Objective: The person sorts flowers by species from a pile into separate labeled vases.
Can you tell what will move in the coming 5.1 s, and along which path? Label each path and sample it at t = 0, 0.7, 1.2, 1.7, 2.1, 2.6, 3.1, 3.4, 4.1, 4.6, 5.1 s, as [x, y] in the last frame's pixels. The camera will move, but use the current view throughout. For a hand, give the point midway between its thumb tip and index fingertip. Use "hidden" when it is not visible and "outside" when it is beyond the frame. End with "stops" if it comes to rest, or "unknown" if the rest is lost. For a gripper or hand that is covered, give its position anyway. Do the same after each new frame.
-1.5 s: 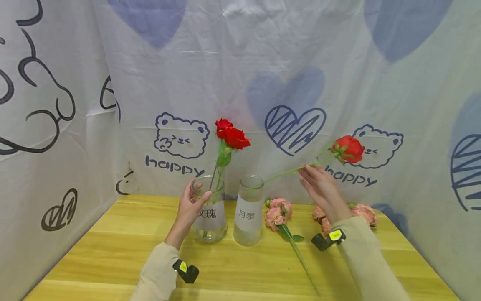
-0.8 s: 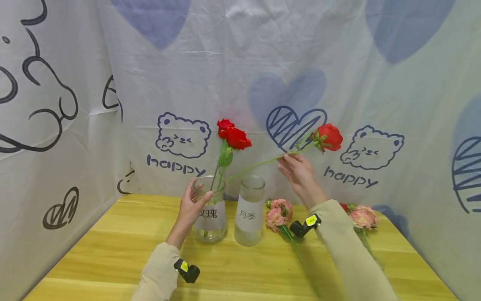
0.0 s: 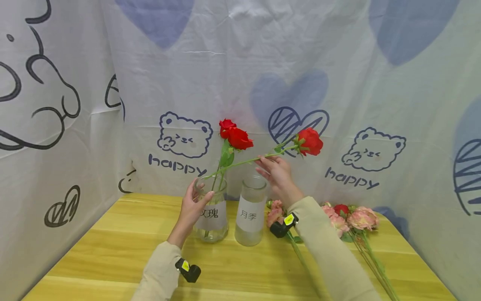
large red rose: [306, 143] [280, 119] [234, 106] [214, 114] [198, 140] stops
right hand: [260, 157] [245, 155] [223, 154] [214, 160] [215, 161] [219, 161] [233, 159] [249, 156] [284, 165] [308, 174] [331, 189]

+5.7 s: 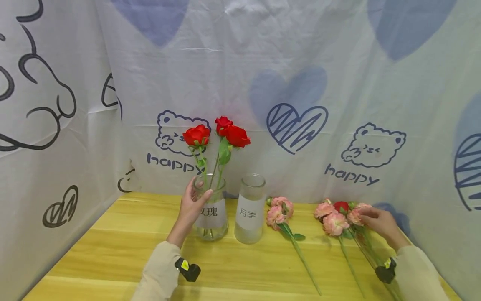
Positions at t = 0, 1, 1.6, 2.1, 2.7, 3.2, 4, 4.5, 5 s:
small red rose: [341, 207] [342, 208] [345, 194] [344, 181] [351, 175] [364, 175] [371, 168] [361, 149] [348, 144]
right hand: [351, 211] [350, 233] [347, 224] [339, 215] [336, 200] [331, 196] [323, 177] [315, 159] [302, 152]

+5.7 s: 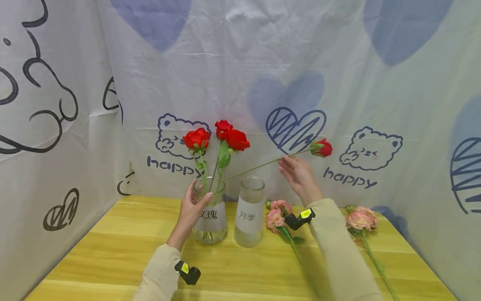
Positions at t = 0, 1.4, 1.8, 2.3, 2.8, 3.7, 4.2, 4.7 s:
small red rose: [321, 149] [294, 135] [271, 121] [233, 108] [217, 126] [202, 138] stops
left hand: [203, 184] [203, 184] [203, 184] [203, 184] [203, 184] [203, 184] [196, 182] [216, 189]
right hand: [281, 157] [255, 155] [240, 151] [220, 149] [216, 154] [245, 158] [276, 165] [291, 176]

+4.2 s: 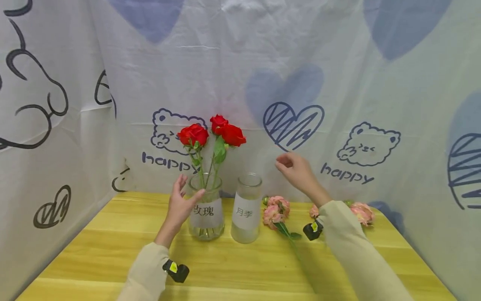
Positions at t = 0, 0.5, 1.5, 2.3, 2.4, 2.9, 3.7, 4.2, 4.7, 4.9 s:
pink flower stem with bud: [277, 216] [277, 216] [277, 216] [277, 216] [277, 216] [279, 215] [282, 211] [286, 204] [303, 185] [311, 176]
left hand: [193, 179] [212, 186] [241, 198] stops
right hand: [273, 161] [289, 173] [292, 212] [290, 224] [290, 226] [288, 237] [288, 232] [284, 224] [288, 210] [291, 201]

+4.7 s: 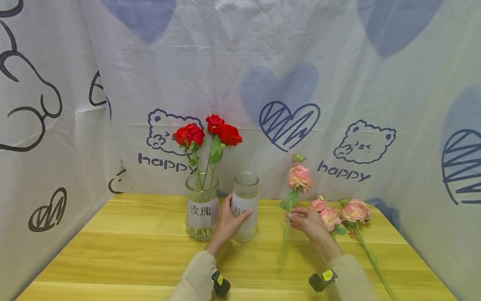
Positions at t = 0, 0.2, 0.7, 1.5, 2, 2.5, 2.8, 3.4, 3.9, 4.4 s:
pink flower stem with bud: [298, 183] [306, 174] [325, 158] [325, 149] [315, 143] [289, 130] [263, 127] [256, 132] [248, 166] [248, 166]
right hand: [285, 209] [288, 200] [296, 178] [290, 159] [278, 157] [262, 158] [253, 162] [253, 165] [261, 170] [271, 175]

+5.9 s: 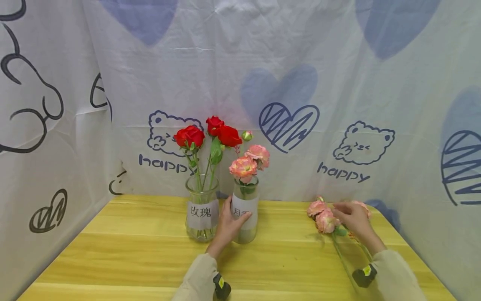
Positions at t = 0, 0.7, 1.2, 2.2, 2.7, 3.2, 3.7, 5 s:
pink flower stem with bud: [325, 219] [325, 219] [326, 219] [310, 223] [316, 205] [326, 199] [333, 193] [342, 160]
right hand: [326, 205] [333, 228] [331, 235] [328, 238] [325, 226] [323, 223] [324, 216] [320, 179]

